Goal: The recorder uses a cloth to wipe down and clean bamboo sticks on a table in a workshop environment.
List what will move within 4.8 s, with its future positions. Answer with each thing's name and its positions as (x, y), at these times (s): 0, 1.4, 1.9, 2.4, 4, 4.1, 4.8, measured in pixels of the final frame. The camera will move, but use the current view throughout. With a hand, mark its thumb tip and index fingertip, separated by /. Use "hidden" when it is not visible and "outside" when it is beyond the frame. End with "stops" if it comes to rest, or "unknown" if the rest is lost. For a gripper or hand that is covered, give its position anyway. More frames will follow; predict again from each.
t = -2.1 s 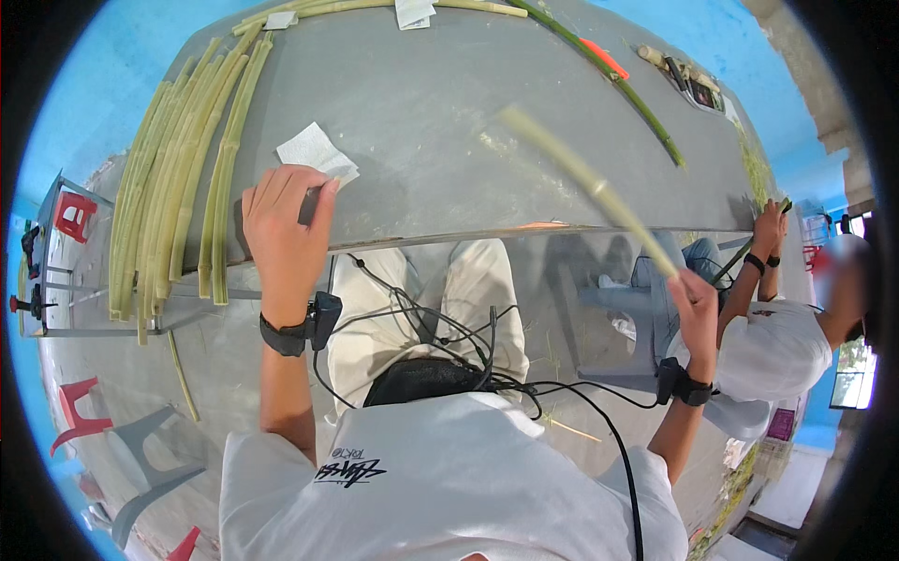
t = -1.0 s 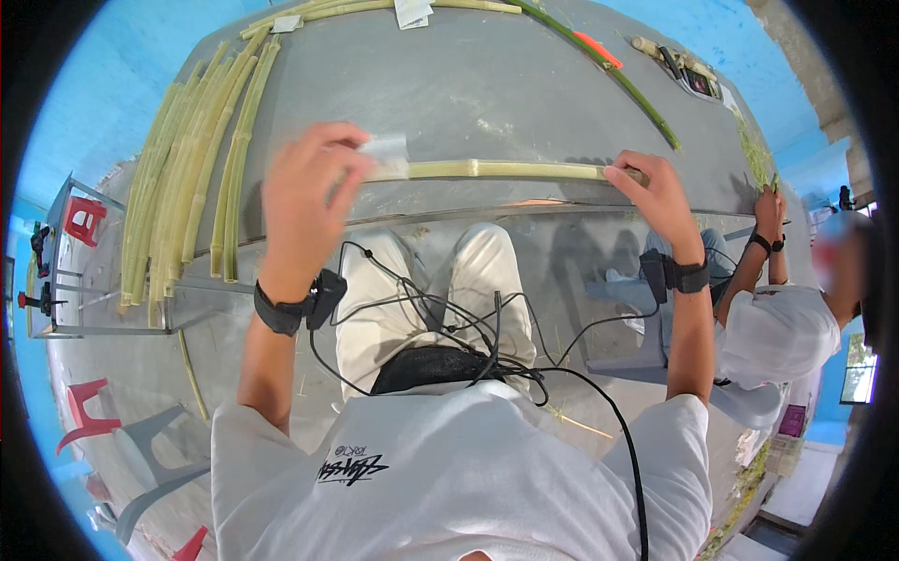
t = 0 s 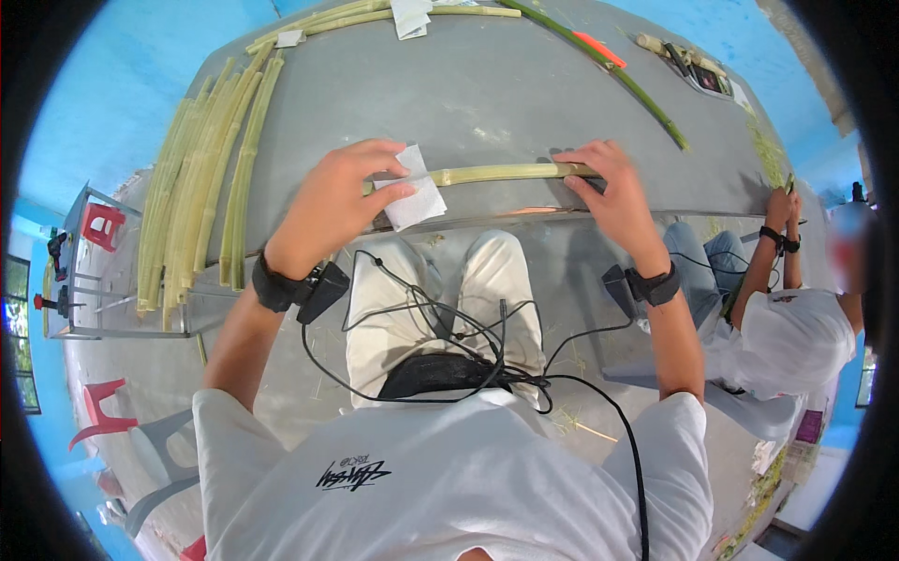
pale peeled bamboo stick: (461, 175) (451, 163) (451, 182) (451, 178) (465, 142) (463, 143) (451, 145)
white wiping cloth: (412, 189) (411, 163) (390, 192) (385, 190) (423, 158) stops
left hand: (405, 196)/(398, 175) (410, 162)/(400, 154) (388, 199)/(381, 187) (382, 200)/(369, 186) (408, 150)/(389, 139) (411, 151)/(393, 138) (418, 159)/(396, 143)
right hand: (572, 181)/(564, 158) (538, 192)/(553, 147) (538, 202)/(550, 147) (555, 201)/(561, 142) (543, 158)/(552, 110) (541, 155)/(552, 109) (543, 150)/(554, 105)

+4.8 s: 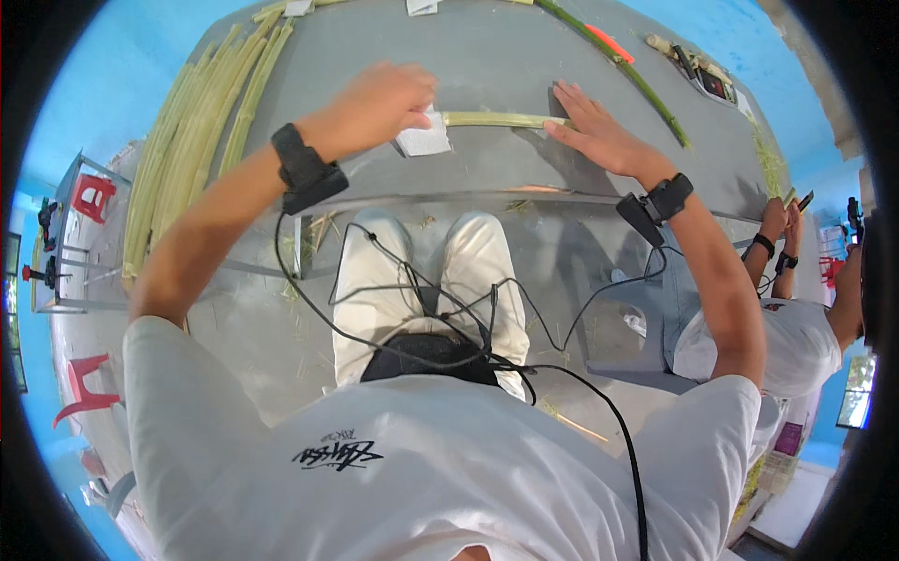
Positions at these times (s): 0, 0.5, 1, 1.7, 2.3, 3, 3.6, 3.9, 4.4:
pale peeled bamboo stick: (457, 119) (450, 125) (455, 142) (458, 122) (473, 119) (455, 127) (453, 139) (472, 119) (476, 123)
white wiping cloth: (426, 133) (409, 142) (390, 164) (434, 137) (448, 133) (430, 146) (395, 157) (450, 134) (456, 140)
left hand: (423, 130)/(402, 113) (407, 134)/(391, 118) (393, 151)/(379, 141) (429, 125)/(415, 113) (445, 126)/(429, 116) (423, 133)/(414, 123) (393, 147)/(379, 138) (443, 127)/(424, 119) (447, 134)/(436, 124)
right hand: (549, 132)/(563, 91) (546, 145)/(563, 98) (563, 184)/(571, 120) (549, 147)/(564, 93) (548, 150)/(560, 94) (558, 161)/(569, 105) (560, 168)/(568, 115) (547, 139)/(563, 94) (546, 146)/(566, 94)

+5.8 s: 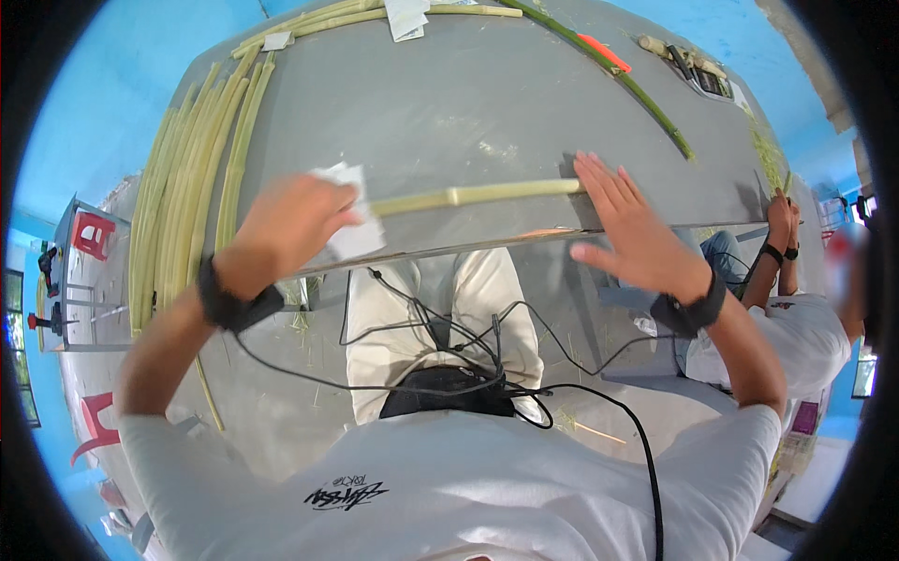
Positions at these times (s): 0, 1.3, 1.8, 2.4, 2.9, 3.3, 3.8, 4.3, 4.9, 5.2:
pale peeled bamboo stick: (455, 196) (476, 148) (451, 159) (467, 156) (452, 169) (457, 204) (453, 193) (454, 203) stops
white wiping cloth: (353, 213) (453, 165) (407, 183) (444, 177) (415, 192) (335, 212) (326, 195) (322, 196) (303, 184) (299, 184)
left hand: (356, 216)/(343, 206) (446, 158)/(429, 150) (394, 172)/(378, 163) (429, 167)/(412, 157) (410, 180)/(392, 171) (331, 222)/(324, 216) (323, 210)/(318, 198) (323, 210)/(312, 203) (309, 216)/(297, 199) (303, 217)/(294, 200)
right hand: (570, 245)/(580, 161) (546, 163)/(557, 111) (548, 183)/(564, 118) (545, 176)/(565, 117) (551, 197)/(567, 125) (565, 266)/(588, 183) (558, 237)/(578, 181) stops

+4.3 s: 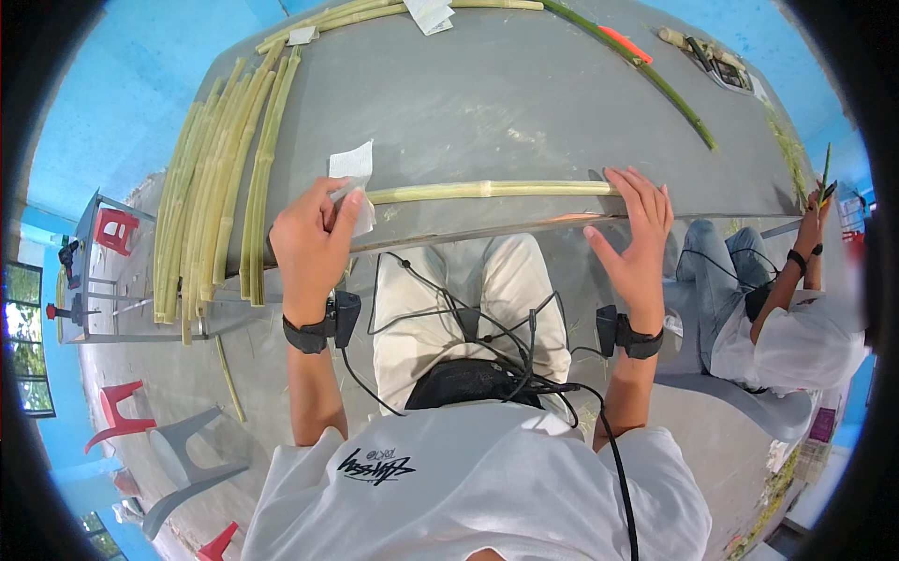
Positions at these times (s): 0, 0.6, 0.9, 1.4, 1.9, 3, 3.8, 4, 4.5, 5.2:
pale peeled bamboo stick: (486, 189) (484, 190) (484, 190) (486, 192) (485, 192) (486, 167) (486, 145) (481, 182) (478, 154) (477, 153)
white wiping cloth: (354, 182) (335, 170) (331, 170) (349, 172) (360, 195) (396, 201) (461, 166) (384, 207) (445, 174) (429, 158)
left hand: (355, 196)/(344, 189) (341, 201)/(329, 184) (335, 201)/(326, 186) (357, 204)/(342, 197) (360, 211)/(357, 191) (399, 179)/(382, 168) (455, 153)/(431, 143) (378, 201)/(358, 192) (439, 165)/(434, 148) (426, 171)/(425, 115)

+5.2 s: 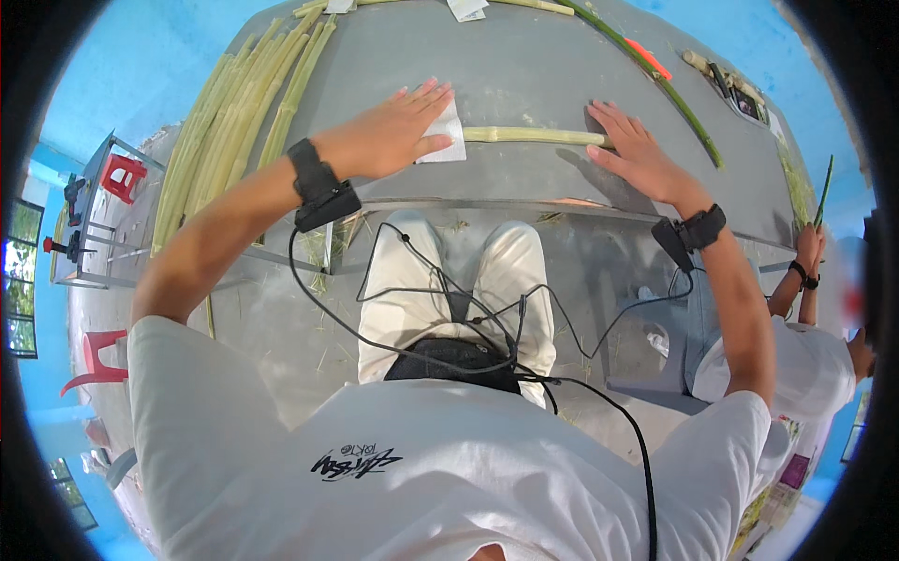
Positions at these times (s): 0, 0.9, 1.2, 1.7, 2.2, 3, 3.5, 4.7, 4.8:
pale peeled bamboo stick: (492, 135) (499, 133) (500, 130) (500, 138) (526, 123) (503, 130) (531, 124) (520, 119) (522, 117)
white wiping cloth: (445, 132) (452, 135) (406, 128) (380, 140) (502, 124) (478, 136) (508, 126) (500, 120) (502, 118)
left hand: (441, 143)/(447, 92) (436, 145)/(459, 95) (398, 142)/(420, 91) (375, 153)/(393, 103) (494, 133)/(507, 92) (467, 147)/(485, 97) (495, 132)/(518, 87) (474, 130)/(493, 85) (482, 129)/(502, 84)
right hand: (587, 156)/(595, 110) (604, 162)/(614, 118) (601, 167)/(616, 116) (606, 199)/(622, 131) (588, 149)/(613, 104) (602, 179)/(620, 122) (583, 155)/(608, 106) (595, 163)/(612, 108) (593, 156)/(612, 107)

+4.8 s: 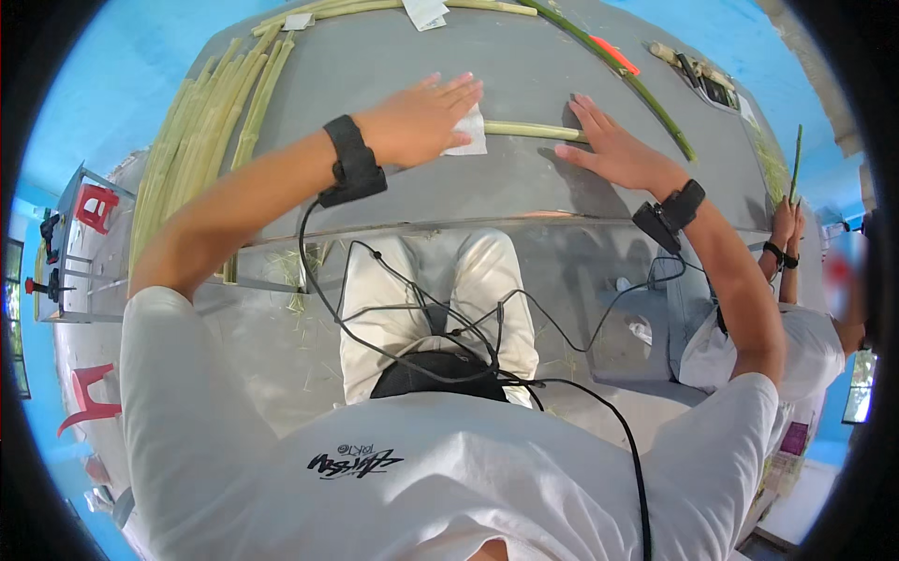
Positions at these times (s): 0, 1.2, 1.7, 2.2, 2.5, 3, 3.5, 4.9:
pale peeled bamboo stick: (490, 128) (486, 129) (470, 153) (468, 155) (473, 145) (469, 169) (482, 140) (476, 157)
white wiping cloth: (469, 130) (465, 132) (394, 157) (392, 161) (441, 150) (354, 181) (455, 147) (379, 166)
left hand: (449, 142)/(469, 95) (447, 138)/(471, 92) (392, 166)/(408, 113) (383, 173)/(405, 118) (429, 156)/(448, 106) (351, 190)/(372, 131) (440, 157)/(463, 108) (367, 175)/(385, 120)
right hand: (564, 163)/(581, 111) (567, 151)/(582, 105) (580, 209)/(601, 139) (584, 222)/(602, 150) (569, 171)/(580, 118) (590, 227)/(591, 152) (570, 165)/(579, 112) (584, 205)/(594, 138)

